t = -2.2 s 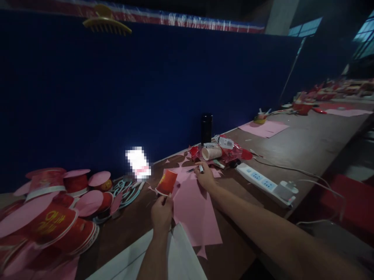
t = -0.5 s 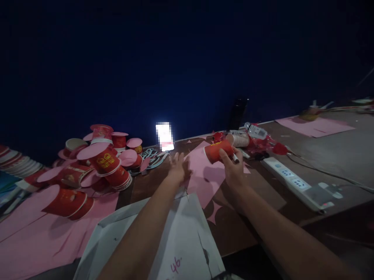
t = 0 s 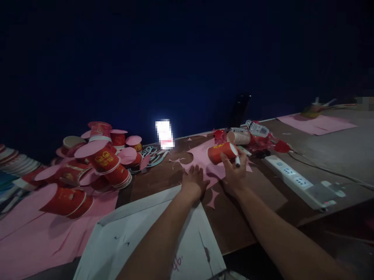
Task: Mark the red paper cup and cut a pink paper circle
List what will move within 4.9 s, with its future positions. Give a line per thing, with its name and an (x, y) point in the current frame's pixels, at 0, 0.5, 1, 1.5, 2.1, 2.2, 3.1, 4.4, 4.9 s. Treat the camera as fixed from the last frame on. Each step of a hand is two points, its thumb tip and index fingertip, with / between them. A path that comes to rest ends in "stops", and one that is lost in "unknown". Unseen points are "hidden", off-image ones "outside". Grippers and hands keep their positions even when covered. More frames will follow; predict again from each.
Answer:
red paper cup: (222, 153) (219, 153) (213, 158) (204, 156) (195, 155) (192, 156) (188, 160) stops
white pen: (237, 159) (235, 159) (228, 162) (218, 160) (206, 158) (201, 160) (196, 161) (196, 162) (200, 160)
left hand: (208, 180)/(203, 169) (191, 177)/(192, 169) (189, 181)/(189, 174) (179, 178)/(180, 172) (164, 169)/(159, 164) (165, 169)/(162, 162) (168, 173)/(166, 168) (194, 157)/(184, 147) (193, 159)/(187, 151)
right hand: (223, 155)/(233, 148) (221, 155)/(230, 148) (214, 160)/(225, 151) unknown

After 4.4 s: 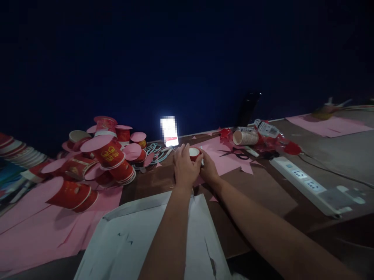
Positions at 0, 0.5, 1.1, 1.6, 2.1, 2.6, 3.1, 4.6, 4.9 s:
white pen: (202, 161) (206, 159) (227, 157) (210, 163) (201, 167) (201, 166) (206, 162) (213, 154) (213, 152)
left hand: (200, 155)/(189, 145) (199, 157)/(192, 149) (189, 155)/(192, 149) (192, 155)/(197, 154) stops
right hand: (193, 161)/(194, 149) (200, 162)/(202, 146) (222, 147)/(213, 151) (202, 161)/(206, 169) (195, 168)/(195, 168) (196, 166)/(196, 167) (201, 160)/(204, 165) (208, 151)/(209, 156) (208, 151)/(209, 155)

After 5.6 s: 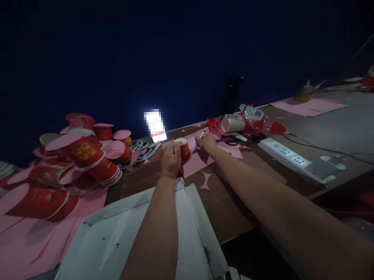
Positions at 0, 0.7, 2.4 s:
white pen: (201, 137) (197, 134) (184, 133)
right hand: (197, 138)/(199, 142) (194, 135)/(194, 140) (177, 137)/(181, 141)

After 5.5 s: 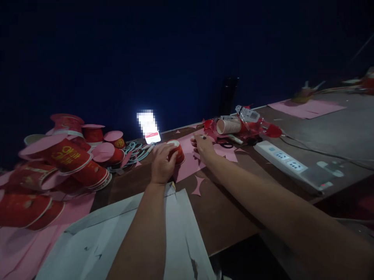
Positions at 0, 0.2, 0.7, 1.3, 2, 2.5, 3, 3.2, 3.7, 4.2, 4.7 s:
red paper cup: (176, 152) (169, 149) (142, 163) (140, 162) stops
white pen: (202, 138) (206, 142) (204, 140) (197, 142) (176, 149) (187, 146) (183, 143) (175, 144) (156, 166) (144, 166) (144, 166)
left hand: (177, 152)/(176, 147) (169, 149)/(168, 144) (144, 160)/(142, 155) (146, 160)/(146, 150) (175, 180)/(178, 180) (180, 183)/(183, 186) (181, 184)/(184, 187) (181, 182)/(184, 184) (180, 182)/(183, 182) (179, 183)/(182, 182) (179, 179)/(182, 182)
right hand: (195, 132)/(193, 135) (200, 137)/(198, 136) (196, 140)/(194, 137) (191, 143)/(188, 140) (178, 151)/(176, 147) (187, 149)/(186, 146) (186, 147)/(184, 140) (180, 156)/(178, 141) (171, 167)/(163, 156) (168, 169)/(159, 158) (184, 157)/(177, 154)

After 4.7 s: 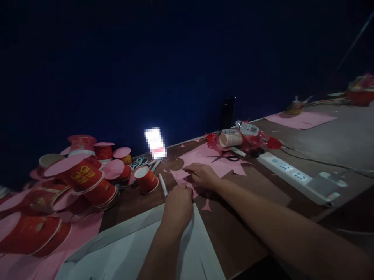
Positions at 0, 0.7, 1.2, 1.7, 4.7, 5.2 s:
pink paper sheet with cutouts: (202, 163) (202, 163) (202, 163) (202, 163) (185, 161) (187, 166)
black-handled scissors: (227, 158) (223, 155) (208, 150) (206, 147) (206, 163) (210, 153)
left hand: (188, 195)/(190, 197) (190, 193)/(190, 195) (188, 189)/(174, 186) (185, 188)/(176, 187) (183, 175)/(179, 166) (176, 170)/(180, 167)
right hand: (191, 172)/(184, 168) (228, 163)/(224, 157) (210, 154)/(210, 145) (207, 155)/(203, 156) (200, 156)/(201, 162) (201, 159)/(205, 157)

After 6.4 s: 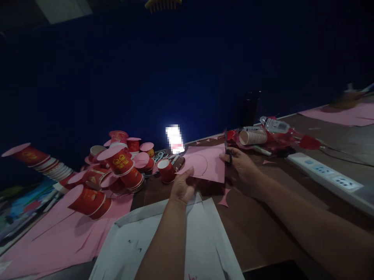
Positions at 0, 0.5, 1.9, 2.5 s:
black-handled scissors: (227, 149) (230, 152) (228, 158) (234, 149)
right hand: (220, 157)/(222, 152) (226, 153)/(227, 145) (217, 156)/(217, 161) (225, 152)/(223, 152)

